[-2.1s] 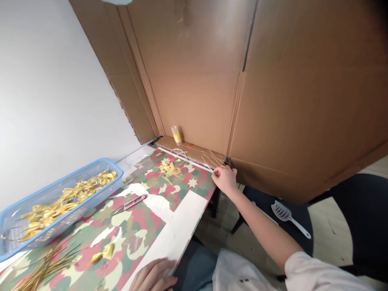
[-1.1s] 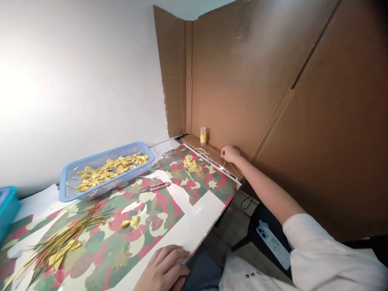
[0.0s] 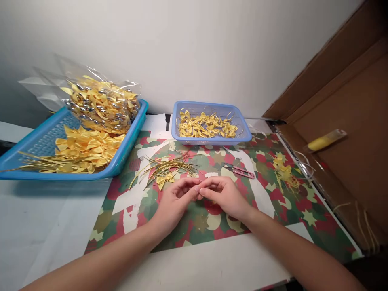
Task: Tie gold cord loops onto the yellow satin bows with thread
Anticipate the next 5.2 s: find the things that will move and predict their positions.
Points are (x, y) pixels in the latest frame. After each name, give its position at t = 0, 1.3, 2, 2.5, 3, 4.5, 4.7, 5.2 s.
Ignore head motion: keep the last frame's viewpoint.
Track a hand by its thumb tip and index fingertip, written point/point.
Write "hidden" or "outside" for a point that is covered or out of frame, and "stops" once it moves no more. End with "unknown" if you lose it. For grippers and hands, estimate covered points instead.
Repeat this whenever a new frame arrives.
yellow thread spool: (326, 141) (326, 141) (326, 141) (326, 141) (326, 141) (253, 138) (263, 142) (299, 185)
yellow satin bow: hidden (212, 192) (202, 192) (187, 179) (159, 176) hidden hidden hidden
left hand: (202, 185)/(202, 185) (211, 219)/(217, 198) (205, 196)/(199, 191) (191, 187)/(180, 197) (162, 175)/(158, 181) (216, 156)/(193, 118) (214, 154)/(195, 135) unknown
right hand: (198, 190)/(198, 193) (332, 130)/(352, 116) (262, 152)/(259, 147) (325, 130)/(338, 122) (309, 126)/(316, 124) (319, 129)/(273, 125) (316, 124)/(272, 127) unknown

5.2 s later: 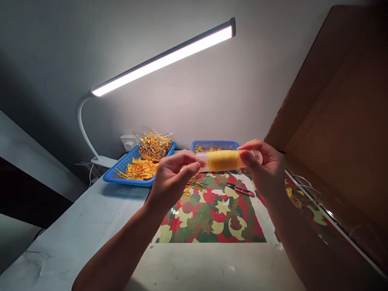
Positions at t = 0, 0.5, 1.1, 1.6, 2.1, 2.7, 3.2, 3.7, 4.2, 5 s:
left hand: (199, 163)/(203, 167) (202, 168)/(201, 171) (198, 166)/(200, 173) (199, 168)/(202, 175) (204, 168)/(203, 174) (190, 154)/(197, 162) (182, 149)/(189, 151) (193, 150)/(195, 159) (205, 168)/(201, 164) (196, 158)/(195, 161)
right hand: (239, 151)/(239, 154) (239, 155)/(242, 159) (237, 161)/(244, 163) (241, 153)/(243, 162) (240, 152)/(243, 163) (242, 159)/(235, 156) (247, 153)/(238, 153) (246, 154)/(236, 155) (242, 152)/(234, 157) (245, 160)/(240, 155)

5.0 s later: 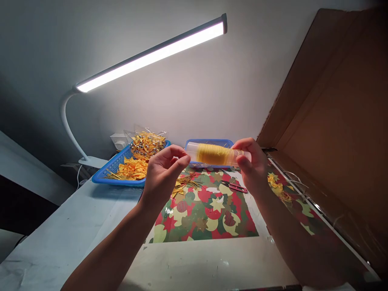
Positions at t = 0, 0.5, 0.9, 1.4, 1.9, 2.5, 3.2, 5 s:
yellow thread spool: (215, 154) (214, 157) (207, 154) (207, 152) (218, 159) (219, 159) (226, 145) (232, 145)
left hand: (189, 157)/(187, 159) (193, 158)/(196, 163) (183, 150)/(185, 153) (190, 150)/(184, 148) (199, 158)/(200, 158) (196, 155)/(197, 163) (204, 170)/(205, 179) (212, 169)/(207, 170)
right hand: (237, 157)/(233, 153) (234, 156)/(231, 153) (216, 170)/(227, 150) (226, 159)/(227, 146) (218, 166)/(227, 154) (213, 167)/(226, 161) (250, 135)/(247, 146) (251, 129)/(246, 138)

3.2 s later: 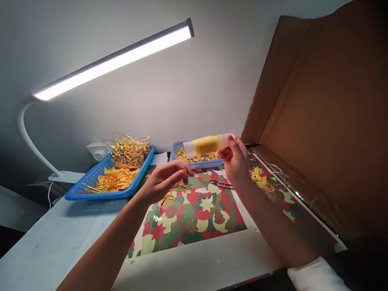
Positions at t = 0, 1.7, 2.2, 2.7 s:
yellow thread spool: (207, 145) (215, 145) (261, 133) (269, 131)
left hand: (186, 173)/(188, 182) (193, 171)/(190, 172) (39, 139)/(35, 162) unknown
right hand: (228, 135)/(228, 145) (229, 129)/(226, 138) (276, 124)/(269, 131) (285, 122)/(276, 129)

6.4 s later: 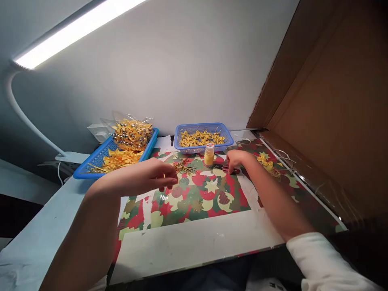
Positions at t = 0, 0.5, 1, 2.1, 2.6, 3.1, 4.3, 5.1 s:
yellow thread spool: (209, 155) (209, 155) (209, 155) (209, 155) (209, 155) (202, 150) (197, 157) (201, 153)
pink thread snips: (226, 168) (228, 164) (216, 172) (221, 171) (227, 170) stops
left hand: (179, 184)/(172, 193) (171, 173)/(169, 174) (182, 175)/(180, 177) (180, 173)/(178, 174) (181, 173)/(177, 176) (187, 172)/(185, 152) (197, 164)/(192, 158) (197, 166)/(193, 149)
right hand: (229, 176)/(231, 168) (233, 172)/(237, 166) (223, 176)/(228, 173) (228, 176)/(229, 171) (216, 158)/(212, 143) (200, 156)/(206, 146) (198, 163)/(199, 148) (204, 164)/(204, 150)

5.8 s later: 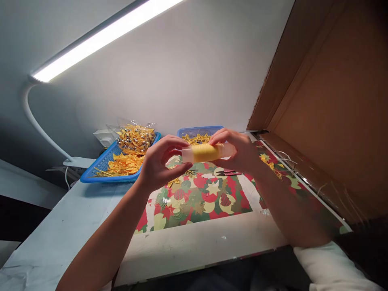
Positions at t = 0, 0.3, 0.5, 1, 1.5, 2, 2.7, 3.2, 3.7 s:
yellow thread spool: (206, 153) (206, 151) (204, 153) (207, 155) (209, 156) (209, 154) (294, 144) (294, 145) hidden
left hand: (191, 165)/(190, 149) (189, 164)/(190, 146) (187, 164)/(188, 148) (188, 166)/(190, 152) (197, 164)/(194, 155) (202, 163)/(196, 158) (204, 161)/(199, 154) (200, 157)/(195, 151) (175, 143)/(171, 143)
right hand: (209, 159)/(211, 150) (207, 161)/(211, 147) (206, 165)/(210, 151) (209, 167)/(212, 154) (212, 165)/(217, 157) (221, 155)/(218, 148) (298, 132)/(301, 136) (291, 132)/(297, 135) (221, 147)/(221, 147)

